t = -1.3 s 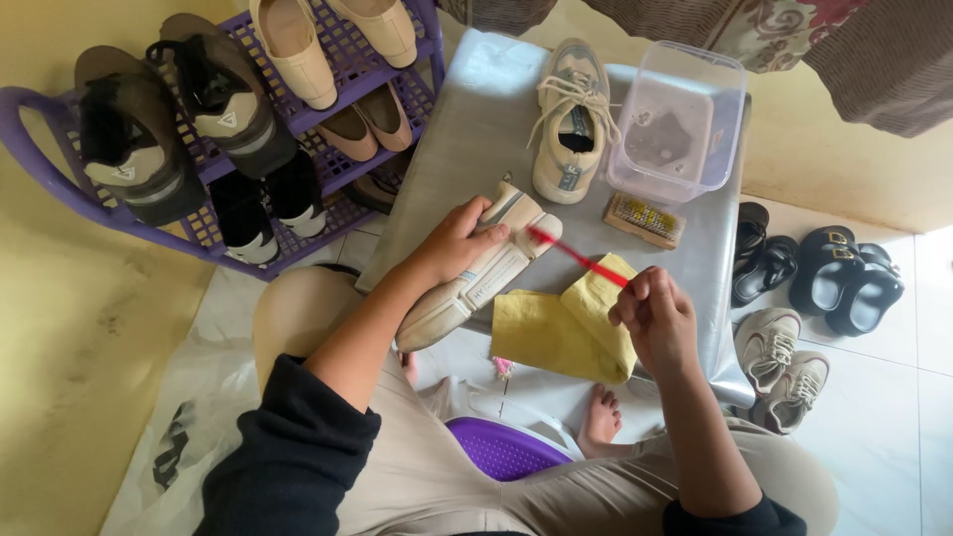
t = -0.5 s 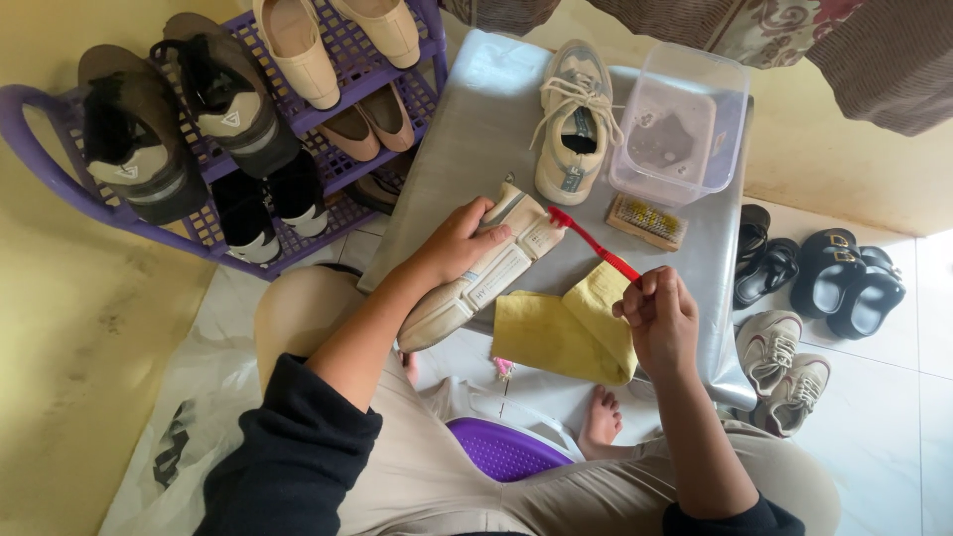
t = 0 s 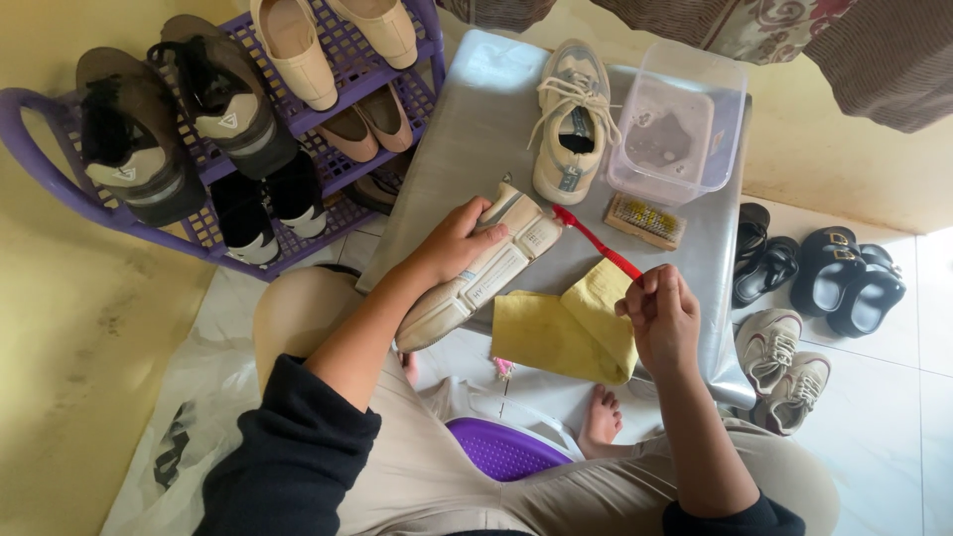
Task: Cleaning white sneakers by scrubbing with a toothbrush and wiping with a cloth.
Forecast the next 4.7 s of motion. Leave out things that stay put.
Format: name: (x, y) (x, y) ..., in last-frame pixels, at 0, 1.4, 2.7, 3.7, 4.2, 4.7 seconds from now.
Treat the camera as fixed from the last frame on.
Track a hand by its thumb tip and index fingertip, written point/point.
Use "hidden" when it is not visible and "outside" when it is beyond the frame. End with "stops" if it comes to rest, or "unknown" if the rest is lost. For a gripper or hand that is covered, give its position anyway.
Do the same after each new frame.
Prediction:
red toothbrush: (608, 253) (599, 258) (584, 273) (590, 265) stops
left hand: (507, 230)/(495, 222) (509, 229)/(498, 218) (499, 218)/(494, 222) (498, 219)/(493, 222) (497, 221)/(494, 221) (486, 221)/(501, 210)
right hand: (672, 271)/(652, 291) (671, 270)/(649, 294) (614, 299)/(611, 285) stops

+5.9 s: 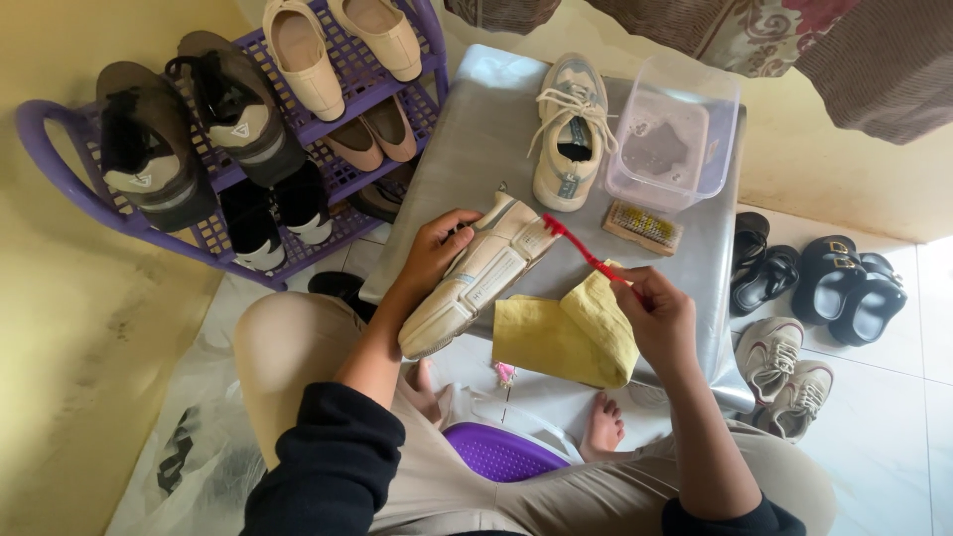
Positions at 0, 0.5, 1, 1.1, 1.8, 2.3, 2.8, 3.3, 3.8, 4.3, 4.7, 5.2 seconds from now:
red toothbrush: (594, 261) (590, 267) (591, 266) (594, 264) (618, 280) (583, 268) (584, 259) (582, 270) (589, 271) (566, 278) (578, 272) (567, 278)
right hand: (620, 288)/(615, 274) (613, 289)/(610, 278) (611, 290)/(610, 276) (615, 289)/(612, 274) (652, 315)/(635, 306) (626, 286)/(598, 309) (626, 282)/(594, 296) (637, 288)/(613, 318) (645, 291)/(619, 319) (622, 292)/(600, 324) stops

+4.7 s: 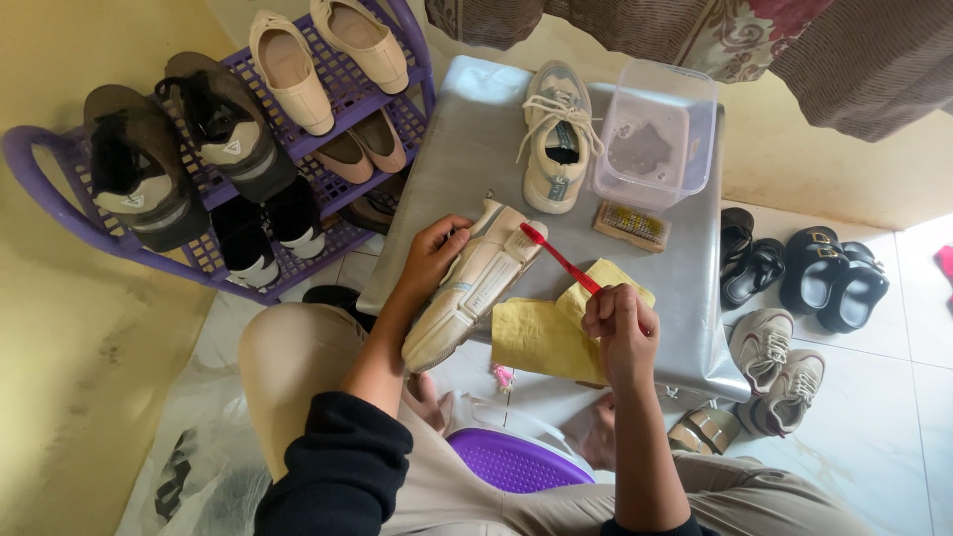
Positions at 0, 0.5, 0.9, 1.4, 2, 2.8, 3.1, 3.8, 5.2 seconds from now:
left hand: (467, 232)/(478, 228) (468, 234)/(479, 229) (468, 233)/(477, 228) (469, 232)/(478, 228) (469, 235)/(478, 229) (467, 234)/(474, 235) (466, 233)/(468, 246) stops

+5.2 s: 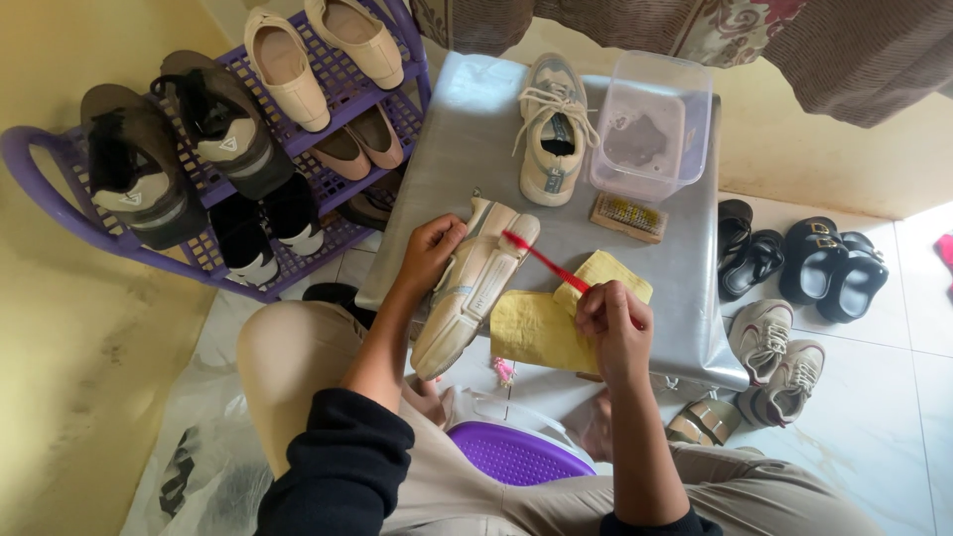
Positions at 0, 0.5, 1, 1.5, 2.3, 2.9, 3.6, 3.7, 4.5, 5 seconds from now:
white sneaker with grey trim: (472, 286) (471, 286) (471, 287) (471, 287) (471, 286) (472, 286) (471, 286) (471, 287) (480, 296) (500, 321)
red toothbrush: (561, 272) (568, 272) (574, 265) (573, 265) (559, 277) (576, 267) (664, 260) (664, 257) (671, 270) (671, 270)
yellow cloth: (558, 322) (558, 322) (558, 322) (558, 322) (558, 322) (558, 322) (558, 322) (558, 322) (579, 316) (585, 302)
left hand: (462, 226)/(464, 241) (462, 227)/(463, 244) (462, 226)/(463, 243) (462, 227)/(464, 242) (461, 226)/(463, 243) (462, 227)/(464, 243) (461, 227)/(463, 243) (462, 226)/(464, 242) (490, 253)/(491, 247) (541, 308)/(515, 300)
right hand: (616, 282)/(590, 313) (621, 279)/(595, 310) (623, 279)/(595, 307) (622, 280)/(592, 308) (613, 278)/(589, 311) (629, 279)/(601, 309) (695, 277)/(668, 289) (694, 275)/(672, 266) (593, 303)/(626, 297) (606, 297)/(591, 254)

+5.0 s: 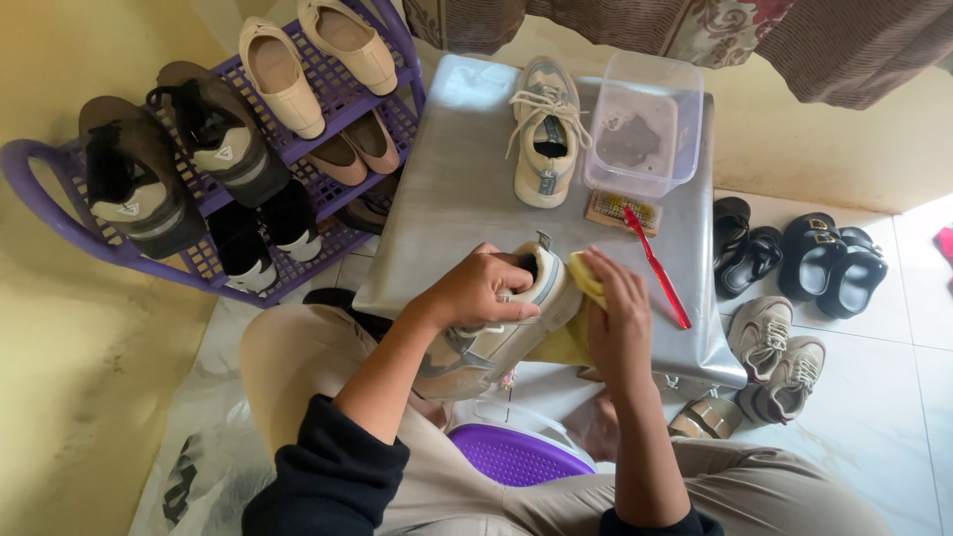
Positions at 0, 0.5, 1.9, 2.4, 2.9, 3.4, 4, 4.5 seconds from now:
white sneaker with grey trim: (496, 325) (508, 316) (496, 279) (455, 259) (455, 250) (438, 226) (449, 244) (450, 250)
yellow cloth: (578, 305) (580, 293) (536, 310) (586, 321) (566, 324) stops
left hand: (536, 311)/(510, 303) (549, 281)/(521, 284) (512, 236)/(489, 249) (489, 211)/(466, 217) (482, 207)/(463, 191) (431, 175)/(411, 161) (430, 238)/(425, 215) (411, 262)/(434, 220)
right hand: (601, 299)/(585, 256) (595, 309)/(586, 252) (565, 318)/(529, 280) (648, 307)/(646, 253) (540, 340)/(534, 298) stops

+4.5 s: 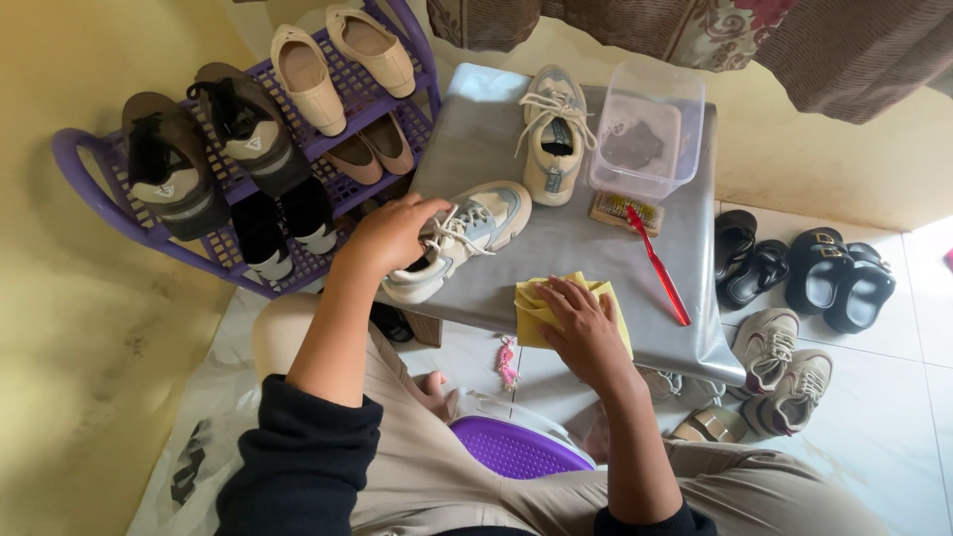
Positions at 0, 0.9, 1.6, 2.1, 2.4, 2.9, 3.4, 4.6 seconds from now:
white sneaker with grey trim: (459, 238) (462, 220) (467, 207) (465, 205) (455, 199) (447, 199) (445, 201) (528, 248)
red toothbrush: (658, 265) (658, 265) (658, 265) (658, 265) (654, 261) (644, 255) (641, 256) (662, 235)
left hand: (421, 247)/(445, 210) (427, 227)/(435, 205) (445, 220)/(449, 185) (484, 267)/(408, 210) (461, 255)/(402, 213) (452, 247)/(400, 210) (406, 234)/(386, 225) (477, 254)/(462, 237)
right hand: (546, 329)/(538, 291) (544, 329)/(538, 290) (552, 319)/(546, 278) (605, 282)/(606, 258) (650, 293)/(674, 267) (655, 290)/(666, 268) (654, 288)/(661, 268) (664, 276)/(657, 255)

